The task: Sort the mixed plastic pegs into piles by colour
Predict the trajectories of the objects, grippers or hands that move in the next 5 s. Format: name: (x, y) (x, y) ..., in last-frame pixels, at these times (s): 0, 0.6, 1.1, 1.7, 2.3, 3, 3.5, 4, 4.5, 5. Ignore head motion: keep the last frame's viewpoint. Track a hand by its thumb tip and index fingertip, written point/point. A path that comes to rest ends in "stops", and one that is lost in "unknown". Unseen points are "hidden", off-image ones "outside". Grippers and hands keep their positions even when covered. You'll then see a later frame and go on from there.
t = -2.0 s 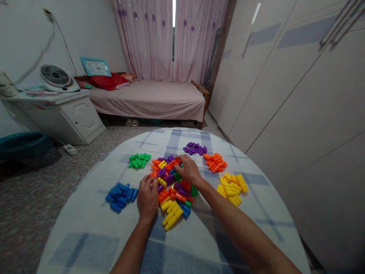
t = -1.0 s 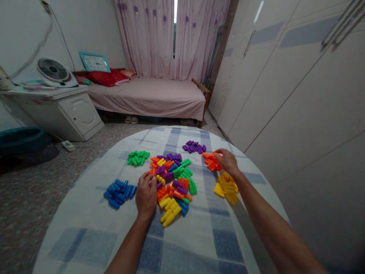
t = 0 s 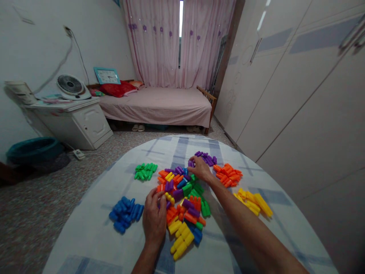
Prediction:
purple peg piece: (192, 163) (208, 157) (204, 157) (195, 153) hidden hidden hidden hidden hidden hidden
purple peg piece: (179, 170) (179, 170) (179, 170) (179, 170) (183, 166) (197, 157) (197, 160) hidden hidden hidden
purple peg piece: (170, 170) (170, 170) (170, 170) (170, 170) (170, 170) (170, 170) (170, 169) (198, 153) hidden hidden
right hand: (190, 167)/(190, 159) (205, 151)/(210, 147) (203, 165)/(205, 153) (195, 157)/(193, 148) (186, 167)/(179, 161) (195, 158)/(192, 156) (174, 173)/(171, 169) (198, 153)/(199, 152) (201, 164)/(200, 161) (211, 194)/(208, 188)

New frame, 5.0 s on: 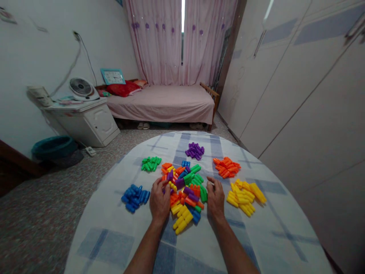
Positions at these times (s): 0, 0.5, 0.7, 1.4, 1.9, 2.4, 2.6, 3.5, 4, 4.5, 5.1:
purple peg piece: (191, 194) (191, 194) (191, 194) (191, 194) (191, 194) (191, 194) (191, 193) (211, 185) (210, 176) (205, 153) hidden
purple peg piece: (180, 183) (180, 183) (180, 183) hidden hidden hidden hidden hidden hidden hidden (174, 178)
left hand: (167, 185)/(168, 181) (167, 184)/(166, 178) (171, 185)/(172, 178) (178, 188)/(180, 179) (178, 187)/(180, 182) (179, 187)/(181, 182) (180, 187)/(181, 180) (178, 186)/(179, 183) (177, 186)/(179, 182) (176, 186)/(179, 182) (167, 183)/(170, 177)
right hand: (210, 182)/(207, 178) (207, 182)/(204, 179) (207, 182)/(204, 179) (206, 184)/(202, 181) (206, 184)/(203, 181) (201, 187)/(198, 183) (190, 196)/(189, 187) (213, 178)/(209, 178) (209, 175)/(210, 172) (202, 152)/(203, 150) (175, 180)/(175, 176)

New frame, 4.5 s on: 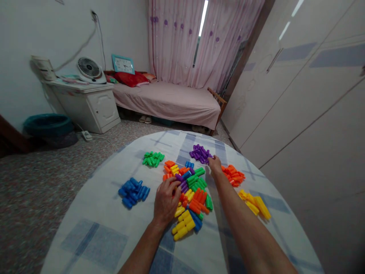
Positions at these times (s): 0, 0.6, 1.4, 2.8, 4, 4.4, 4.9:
purple peg piece: hidden (178, 178) (206, 160) (204, 162) hidden hidden hidden
purple peg piece: (192, 171) (192, 171) (192, 171) (192, 171) (191, 168) (197, 153) hidden
left hand: (179, 187)/(182, 183) (170, 182)/(173, 177) (171, 182)/(174, 180) (171, 185)/(175, 180) (192, 171)/(196, 170) (199, 154)/(199, 154) (184, 177)/(183, 177)
right hand: (207, 155)/(209, 154) (178, 180)/(178, 176) (206, 163)/(205, 159) (212, 194)/(210, 186) stops

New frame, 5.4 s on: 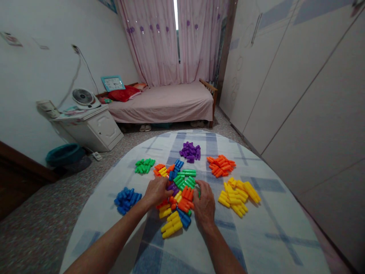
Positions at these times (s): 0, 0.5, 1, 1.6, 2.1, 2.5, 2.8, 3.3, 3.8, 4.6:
purple peg piece: (172, 187) (176, 164) (185, 148) hidden hidden hidden hidden hidden hidden hidden
green peg piece: (180, 180) (180, 180) (180, 180) (180, 180) (180, 180) (181, 180) (171, 172) (149, 161) stops
left hand: (170, 190)/(168, 188) (176, 164)/(173, 163) (186, 150)/(186, 148) (176, 184)/(182, 181) (178, 187)/(184, 181) (179, 188)/(182, 183) (169, 177)/(170, 169) (153, 164)/(153, 159) (183, 189)/(195, 182) (192, 180)/(196, 178)
right hand: (197, 190)/(195, 182) (197, 190)/(194, 182) (197, 189)/(195, 182) (199, 186)/(197, 180) (198, 187)/(197, 180) (197, 187)/(197, 180) (197, 188)/(197, 181) (198, 186)/(197, 181) (199, 185)/(197, 180) (202, 184)/(203, 177)

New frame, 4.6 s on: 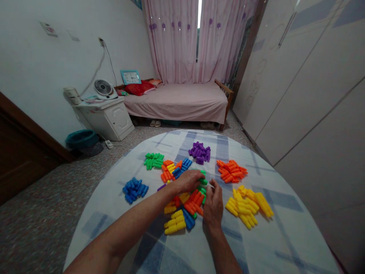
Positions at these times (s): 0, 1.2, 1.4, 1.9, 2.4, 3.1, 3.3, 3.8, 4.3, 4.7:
green peg piece: (203, 182) (157, 153) (157, 153) (157, 153) hidden hidden hidden hidden hidden hidden
green peg piece: (204, 193) (200, 189) (199, 189) (174, 161) (157, 153) (156, 154) (156, 154) hidden hidden hidden
long green peg piece: (197, 173) (197, 173) (197, 173) (197, 173) (197, 173) (200, 173) (194, 167) (163, 152) stops
left hand: (199, 182)/(204, 180) (196, 191)/(201, 187) (196, 196)/(202, 189) (173, 167)/(173, 160) (160, 156)/(159, 152) (191, 176)/(195, 173) (187, 171)/(190, 166) (162, 155)/(161, 154) (173, 169)/(173, 164) (178, 167)/(180, 165)

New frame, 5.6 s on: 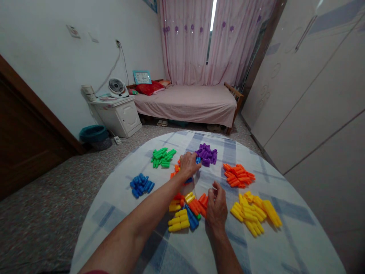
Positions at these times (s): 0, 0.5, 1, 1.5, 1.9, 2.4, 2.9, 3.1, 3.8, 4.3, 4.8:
blue peg piece: (197, 160) (146, 166) (145, 171) (145, 171) (145, 171) (145, 171) (145, 171) hidden hidden hidden hidden
blue peg piece: (186, 174) (186, 174) (186, 174) (188, 178) (154, 175) (151, 176) (151, 176) hidden hidden hidden hidden
blue peg piece: (191, 170) (191, 170) (191, 170) (191, 170) (191, 170) (191, 170) (195, 163) (163, 156) (152, 165) (146, 171) (146, 171)
purple peg piece: (168, 187) (168, 187) (168, 187) (168, 187) (168, 187) (168, 187) (168, 187) (168, 187) (168, 187) (169, 187) (173, 180)
left hand: (199, 163)/(196, 157) (151, 167)/(147, 164) (172, 175)/(173, 169) (188, 179)/(190, 172) (156, 175)/(155, 170) (190, 174)/(196, 168) (197, 167)/(200, 158) (167, 160)/(167, 151) (149, 165)/(147, 162) (170, 190)/(171, 184) (176, 185)/(175, 177)

